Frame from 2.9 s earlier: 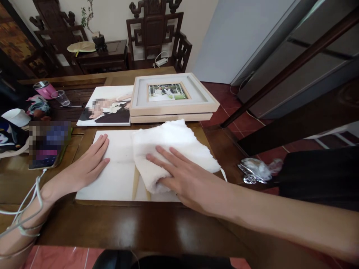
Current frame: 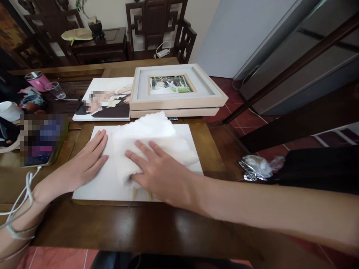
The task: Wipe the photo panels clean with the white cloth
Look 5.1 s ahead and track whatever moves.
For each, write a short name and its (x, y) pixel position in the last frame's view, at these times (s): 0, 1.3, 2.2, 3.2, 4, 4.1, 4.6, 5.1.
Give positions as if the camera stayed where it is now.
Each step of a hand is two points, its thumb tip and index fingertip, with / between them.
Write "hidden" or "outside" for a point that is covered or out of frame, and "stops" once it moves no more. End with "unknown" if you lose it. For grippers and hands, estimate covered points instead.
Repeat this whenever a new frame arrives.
white cloth: (151, 148) (145, 149) (157, 138) (198, 152) (202, 176) (204, 185) (198, 145) (195, 145)
right hand: (142, 182)/(136, 179) (128, 174)/(129, 173) (150, 163)/(139, 160) (194, 178)/(179, 176) (184, 207)/(182, 205) (182, 218)/(183, 215) (192, 170)/(181, 167) (194, 174)/(182, 169)

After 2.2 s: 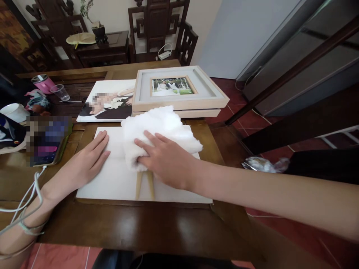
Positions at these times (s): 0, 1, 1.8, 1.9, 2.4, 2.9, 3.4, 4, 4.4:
white cloth: (158, 139) (198, 152) (203, 176) (205, 185) (199, 146) (196, 145) (196, 165) (194, 163) (193, 148)
right hand: (152, 163)/(141, 160) (195, 178)/(180, 175) (185, 206)/(183, 204) (183, 216)/(184, 214) (193, 170)/(182, 167) (195, 174)/(183, 170) (189, 193)/(183, 194) (185, 191)/(182, 192) (188, 174)/(178, 172)

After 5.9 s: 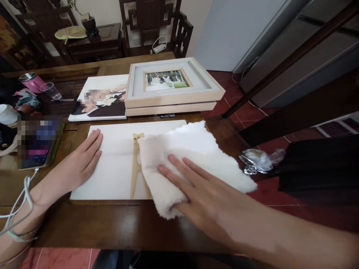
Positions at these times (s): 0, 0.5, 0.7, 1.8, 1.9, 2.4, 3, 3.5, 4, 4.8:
white cloth: (189, 168) (184, 146) (187, 165) (191, 149) (190, 145) (191, 157) (191, 170) (192, 151) (191, 143) (198, 145)
right hand: (176, 198)/(178, 201) (180, 175)/(171, 175) (170, 195)/(176, 195) (187, 178)/(175, 176) (187, 175)/(174, 172) (182, 187)/(174, 186) (176, 203)/(173, 201) (182, 177)/(175, 176) (190, 173)/(178, 172) (190, 172)/(177, 166)

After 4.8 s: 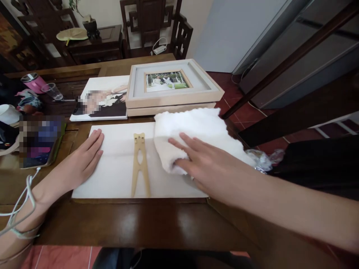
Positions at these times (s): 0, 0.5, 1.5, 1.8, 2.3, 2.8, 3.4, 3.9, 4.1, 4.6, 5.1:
white cloth: (197, 143) (188, 143) (207, 150) (210, 183) (203, 137) (201, 173) (181, 176) (174, 138) (173, 150) (173, 156) (174, 152)
right hand: (190, 170)/(177, 165) (193, 169)/(177, 170) (201, 176)/(186, 172) (201, 212)/(186, 212) (200, 162)/(185, 160) (203, 203)/(185, 203) (166, 208)/(163, 201) (176, 170)/(156, 164) (169, 188)/(155, 179) (173, 193)/(157, 185) (168, 190)/(159, 183)

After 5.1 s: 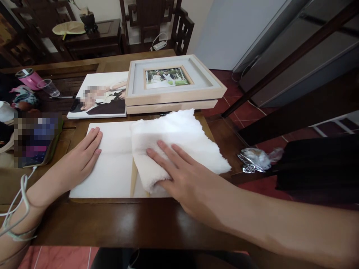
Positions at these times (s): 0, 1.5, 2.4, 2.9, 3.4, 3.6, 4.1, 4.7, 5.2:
white cloth: (174, 151) (175, 150) (183, 192) (192, 140) (193, 132) (204, 156) (184, 135) (156, 155) (150, 206)
right hand: (168, 190)/(158, 183) (164, 182)/(157, 179) (166, 235)/(167, 230) (188, 174)/(170, 168) (198, 158)/(173, 159) (199, 188)/(182, 186) (186, 162)/(160, 161) (149, 193)/(134, 187) (113, 242)/(116, 218)

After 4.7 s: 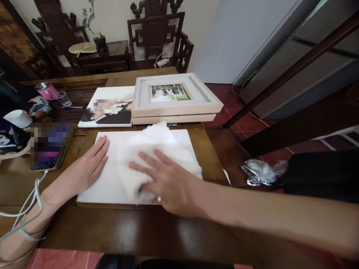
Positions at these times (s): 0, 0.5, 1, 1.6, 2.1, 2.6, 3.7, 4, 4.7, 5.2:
white cloth: (160, 163) (155, 211) (121, 164) (127, 141) (176, 141) (188, 182) (192, 171) (188, 191) (194, 193) (193, 151)
left hand: (107, 159)/(113, 140) (108, 159)/(112, 140) (94, 141)/(98, 131) (102, 159)/(106, 156) (104, 159)/(104, 144) (105, 158)/(105, 143) (108, 155)/(108, 148) stops
right hand: (154, 198)/(140, 192) (121, 241)/(122, 221) (115, 195)/(106, 191) (113, 152)/(108, 155) (168, 142)/(160, 145) (186, 220)/(176, 220) (184, 202)/(177, 201) (188, 234)/(180, 231) (190, 235)/(175, 227) (187, 177)/(171, 180)

